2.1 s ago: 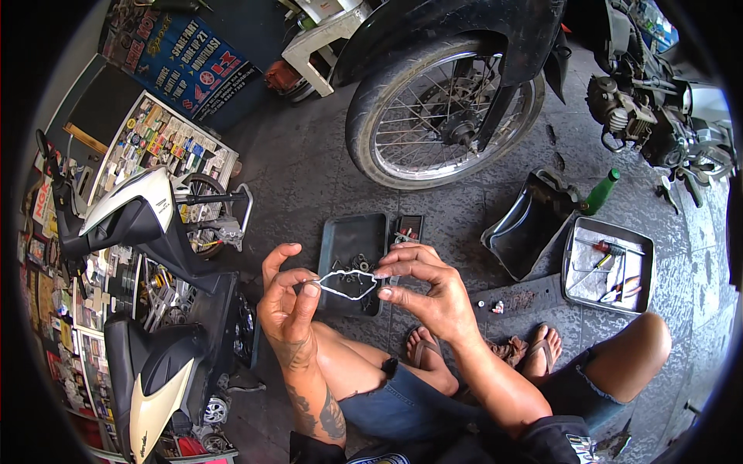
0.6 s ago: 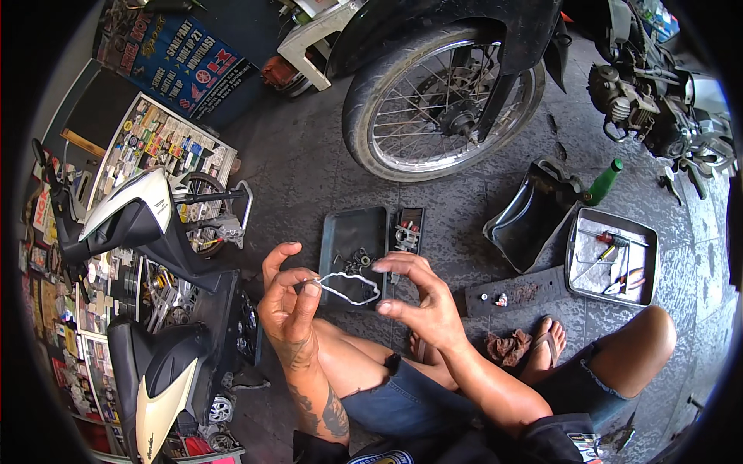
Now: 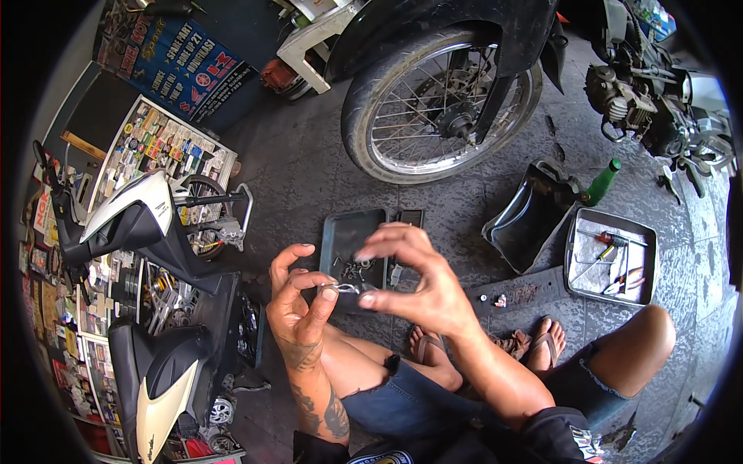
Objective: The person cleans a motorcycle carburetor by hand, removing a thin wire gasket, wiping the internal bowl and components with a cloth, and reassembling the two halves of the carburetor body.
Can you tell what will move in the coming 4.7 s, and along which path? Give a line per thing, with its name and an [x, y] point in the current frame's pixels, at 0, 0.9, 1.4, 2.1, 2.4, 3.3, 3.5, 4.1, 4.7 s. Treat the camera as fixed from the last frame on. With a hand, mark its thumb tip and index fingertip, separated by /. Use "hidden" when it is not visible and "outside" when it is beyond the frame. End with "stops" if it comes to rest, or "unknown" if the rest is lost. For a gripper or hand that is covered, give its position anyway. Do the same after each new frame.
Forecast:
thin wire-like gasket: [346, 289] [350, 289] [357, 288] [367, 283] [365, 286] [378, 285] [379, 280] [434, 230] [401, 233]
left hand: [335, 291]/[329, 282] [328, 288]/[323, 281] [353, 295]/[342, 287] [354, 292]/[345, 283] [354, 295]/[347, 284] [367, 290]/[360, 279] [365, 289]/[357, 277] [363, 280]/[358, 270] [387, 285]/[378, 269]
right hand: [360, 310]/[363, 255] [367, 318]/[367, 291] [369, 298]/[366, 280] [375, 293]/[376, 277] [373, 295]/[373, 276] [383, 289]/[383, 273] [389, 283]/[388, 266] [431, 235]/[436, 217] [417, 229]/[419, 214]

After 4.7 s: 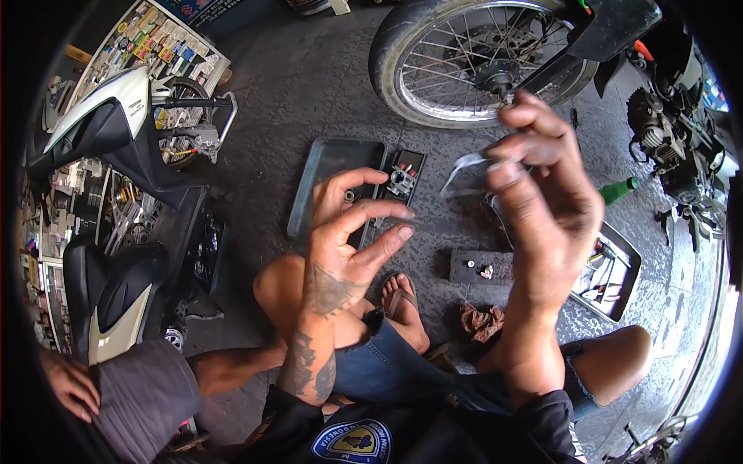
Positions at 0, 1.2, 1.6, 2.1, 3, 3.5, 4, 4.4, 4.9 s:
thin wire-like gasket: [467, 175] [508, 218] [489, 217] [474, 219] [473, 224] [462, 235] [447, 248] [433, 233] [443, 247]
carburetor float bowl with drain hose: [380, 215] [380, 215] [380, 215] [383, 210] [393, 251] [438, 285] [439, 285] [426, 264] [416, 266]
left hand: [399, 234]/[393, 211] [377, 357]/[396, 347] [375, 314]/[397, 300] [380, 280]/[402, 265] [381, 223]/[389, 223] [424, 235]/[440, 247] [430, 250]/[433, 244] [429, 240]/[429, 240] [427, 245]/[427, 245]
right hand: [493, 177]/[495, 159] [514, 221]/[518, 218] [494, 220]/[498, 215] [480, 221]/[482, 215] [481, 225]/[481, 221] [463, 239]/[468, 227] [461, 266]/[460, 250] [494, 245]/[490, 229] [451, 240]/[450, 223]

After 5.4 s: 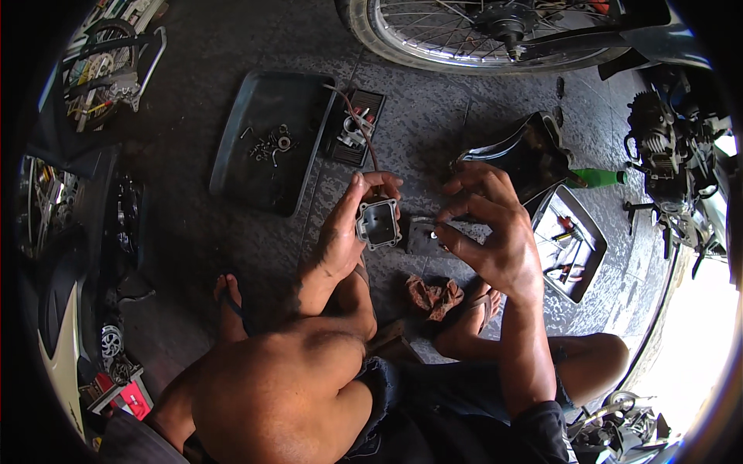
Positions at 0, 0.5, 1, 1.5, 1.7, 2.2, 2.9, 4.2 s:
thin wire-like gasket: [423, 226] [415, 245] [407, 245] [391, 244] [390, 247] [398, 237] [430, 187] [423, 216]
carburetor float bowl with drain hose: [378, 223] [388, 220] [399, 221] [400, 229] [398, 231] [397, 230] [398, 214] [400, 218]
left hand: [357, 177]/[395, 184] [366, 174]/[404, 179] [377, 173]/[412, 179] [379, 176]/[412, 179] [379, 177]/[411, 179] [377, 178]/[408, 179] [385, 177]/[416, 177] [418, 221]/[421, 215]
right hand: [443, 236]/[446, 217] [440, 247]/[437, 225] [430, 249]/[430, 228] [411, 240]/[409, 228] [405, 233]/[405, 219] [415, 229]/[411, 212] [452, 181]/[452, 172] [431, 213]/[433, 202]

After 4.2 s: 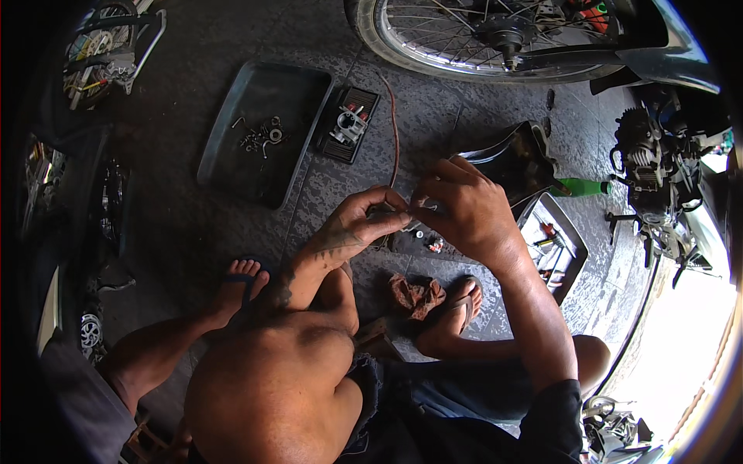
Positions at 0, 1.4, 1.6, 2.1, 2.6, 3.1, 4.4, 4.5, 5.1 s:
thin wire-like gasket: [412, 213] [382, 210] [385, 208] [387, 210] [395, 208] [385, 224] [391, 249] [393, 248] [391, 231]
carburetor float bowl with drain hose: [387, 216] [385, 210] [386, 211] [388, 214] [390, 224] [395, 238] [393, 246] [395, 246] [391, 231]
left hand: [407, 218]/[409, 213] [323, 168]/[386, 147] [326, 169]/[387, 150] [329, 170]/[388, 152] [349, 169]/[406, 174] [354, 172]/[421, 192] [397, 201]/[421, 207] [398, 205]/[419, 210] [376, 188]/[407, 202]
right hand: [420, 210]/[423, 200] [388, 229]/[394, 217] [400, 217]/[408, 210] [409, 215]/[415, 209] [415, 219]/[420, 199] [402, 228]/[395, 208] [433, 257]/[407, 251] [432, 256]/[409, 250] [439, 217]/[437, 203]

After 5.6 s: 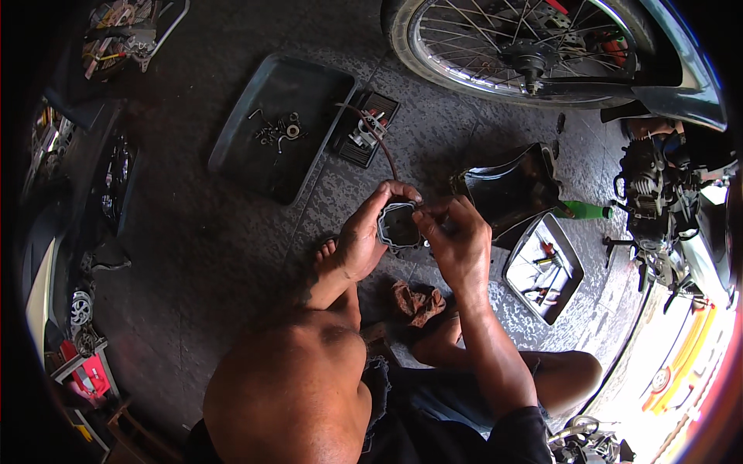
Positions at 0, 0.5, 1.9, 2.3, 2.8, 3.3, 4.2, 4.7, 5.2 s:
left hand: [379, 185]/[411, 193] [385, 191]/[411, 194] [383, 196]/[409, 189] [390, 203]/[412, 193] [390, 204]/[412, 195] [386, 202]/[412, 193] [382, 207]/[409, 189] [377, 205]/[403, 182] [372, 206]/[397, 176]
right hand: [418, 218]/[425, 210] [411, 216]/[424, 208] [411, 219]/[417, 203] [414, 219]/[418, 202] [412, 223]/[411, 206] [421, 224]/[422, 205] [400, 239]/[393, 224] [392, 253]/[384, 236] [398, 260]/[391, 244]

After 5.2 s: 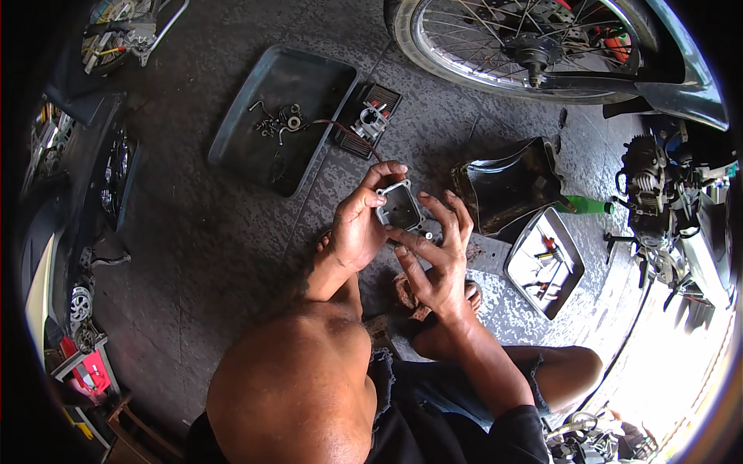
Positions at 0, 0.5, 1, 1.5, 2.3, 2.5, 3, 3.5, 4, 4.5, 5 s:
thin wire-like gasket: [397, 208] [395, 209] [394, 209] [395, 212] [396, 216] [400, 218] stops
carburetor float bowl with drain hose: [398, 208] [395, 209] [394, 209] [395, 212] [396, 216] [400, 218] [400, 220] [399, 223] stops
left hand: [374, 196]/[399, 167] [376, 223]/[399, 164] [367, 220]/[395, 163] [368, 220]/[397, 165] [377, 226]/[400, 170] [383, 232]/[404, 171] [384, 233]/[405, 174] [406, 210]/[410, 187] stops
right hand: [400, 252]/[393, 235] [430, 241]/[434, 226] [405, 253]/[406, 239] [420, 257]/[419, 241] [422, 241]/[433, 220] [417, 242]/[428, 220] [417, 243]/[423, 222] [412, 244]/[419, 221] [412, 245]/[417, 221] [412, 244]/[411, 226] [412, 245]/[412, 226]

